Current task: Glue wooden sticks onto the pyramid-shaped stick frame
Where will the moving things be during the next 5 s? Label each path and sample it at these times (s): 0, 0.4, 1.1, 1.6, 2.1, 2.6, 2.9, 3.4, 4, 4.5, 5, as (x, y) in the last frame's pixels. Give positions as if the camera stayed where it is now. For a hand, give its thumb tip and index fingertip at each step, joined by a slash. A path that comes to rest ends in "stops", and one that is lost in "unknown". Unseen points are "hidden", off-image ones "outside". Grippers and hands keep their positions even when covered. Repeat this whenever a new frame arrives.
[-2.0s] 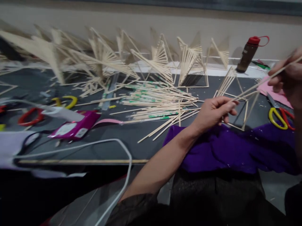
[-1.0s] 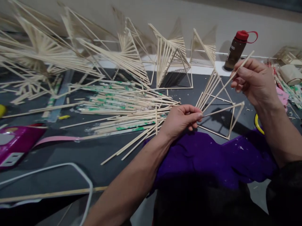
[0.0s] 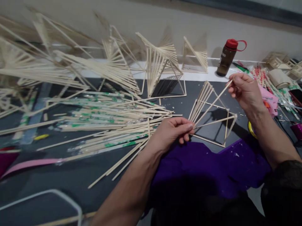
thin wooden stick: (212, 104) (209, 108) (208, 109) (208, 108) (207, 108) (208, 105) stops
left hand: (196, 126)/(192, 128) (184, 126)/(184, 117) (191, 128)/(194, 117) (194, 131)/(197, 121) (195, 131)/(195, 122) stops
right hand: (229, 75)/(230, 79) (221, 82)/(224, 85) (222, 85)/(222, 85) (220, 84)/(222, 85) (219, 83)/(220, 86) (216, 88)/(216, 86) (215, 89)/(215, 85) stops

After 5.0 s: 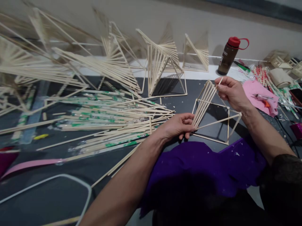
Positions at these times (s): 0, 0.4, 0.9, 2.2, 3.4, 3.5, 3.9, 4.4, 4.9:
thin wooden stick: (209, 103) (215, 99) (255, 151) (271, 164) (229, 165) (230, 169) (231, 166) (272, 164) (267, 148)
scissors with yellow and red handles: hidden hidden hidden (266, 129) (287, 123) (288, 133) (256, 143) outside (297, 189)
left hand: (199, 130)/(198, 122) (198, 128)/(196, 118) (239, 127)/(233, 119) (276, 184)/(255, 169) (240, 170)/(229, 158) (241, 172)/(230, 161) (246, 174)/(229, 157) (274, 171)/(266, 168) (277, 153)/(265, 148)
right hand: (216, 87)/(217, 82) (229, 77)/(228, 73) (286, 114)/(271, 92) (258, 130)/(261, 125) (270, 131)/(274, 112) (269, 139)/(273, 116) (250, 141)/(252, 124) (271, 163)/(293, 134) (262, 181)/(265, 149)

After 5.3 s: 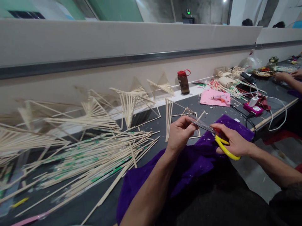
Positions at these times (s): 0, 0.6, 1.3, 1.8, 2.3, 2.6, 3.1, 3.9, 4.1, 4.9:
thin wooden stick: (193, 124) (196, 130) (200, 133) (199, 131) (200, 132) (201, 132) (202, 132) (202, 132) (203, 134) (201, 131)
left hand: (196, 126)/(195, 125) (201, 128)/(200, 132) (206, 131)/(203, 132) (202, 129)/(203, 134) (203, 130)/(204, 133) (202, 131)/(204, 133) (203, 131)/(204, 134) (204, 130)/(205, 137) (208, 134)/(204, 141) (201, 131)/(204, 136)
right hand: (217, 150)/(210, 128) (215, 149)/(210, 129) (222, 143)/(213, 131) (214, 149)/(211, 129) (211, 152)/(209, 129) (209, 150)/(208, 130) (212, 148)/(210, 130) (213, 150)/(211, 130) (216, 154)/(211, 130) (211, 148)/(210, 127)

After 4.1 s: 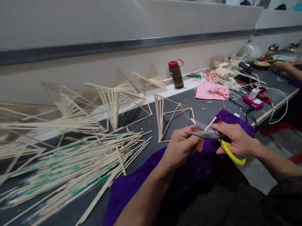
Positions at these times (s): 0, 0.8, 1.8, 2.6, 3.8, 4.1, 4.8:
thin wooden stick: (200, 135) (198, 131) (200, 131) (202, 132) (205, 139) (199, 132) (200, 110)
scissors with yellow and red handles: (220, 139) (218, 136) (217, 136) (219, 137) (217, 112) (208, 108) (209, 111)
left hand: (205, 135)/(202, 143) (198, 131)/(201, 136) (201, 131)/(203, 132) (202, 132)/(205, 139) (212, 138)/(214, 140) (205, 131)/(209, 132) (198, 123)/(203, 124)
right hand: (215, 156)/(209, 129) (210, 150)/(208, 125) (211, 148)/(208, 127) (212, 151)/(209, 127) (217, 113)/(216, 100) (210, 110)/(210, 104) (203, 89)/(204, 94)

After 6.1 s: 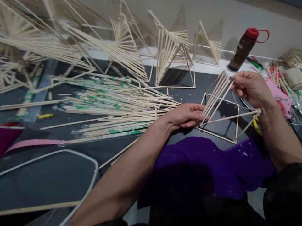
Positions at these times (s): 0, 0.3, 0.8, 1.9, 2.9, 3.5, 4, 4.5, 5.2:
thin wooden stick: (220, 102) (217, 105) stops
left hand: (208, 120)/(209, 116) (208, 121)/(210, 117) (205, 125)/(208, 117) (207, 125)/(206, 118) (207, 125)/(206, 118) (207, 126)/(207, 119) (206, 126)/(206, 119) (206, 126)/(205, 118) (228, 97)/(222, 96)
right hand: (231, 78)/(234, 80) (229, 82)/(233, 82) (229, 83)/(234, 84) (230, 82)/(230, 86) (229, 84)/(226, 86) (228, 83)/(224, 84) (227, 82)/(223, 85) stops

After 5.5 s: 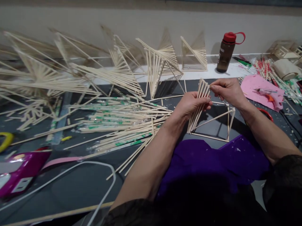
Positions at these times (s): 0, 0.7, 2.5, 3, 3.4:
pink hot glue gun: (267, 94) (267, 94) (273, 73) (259, 59) (248, 71)
right hand: (210, 88)/(207, 90) (210, 87)/(207, 90) (276, 84)/(275, 83) (253, 76)/(251, 67) (248, 81)/(246, 79)

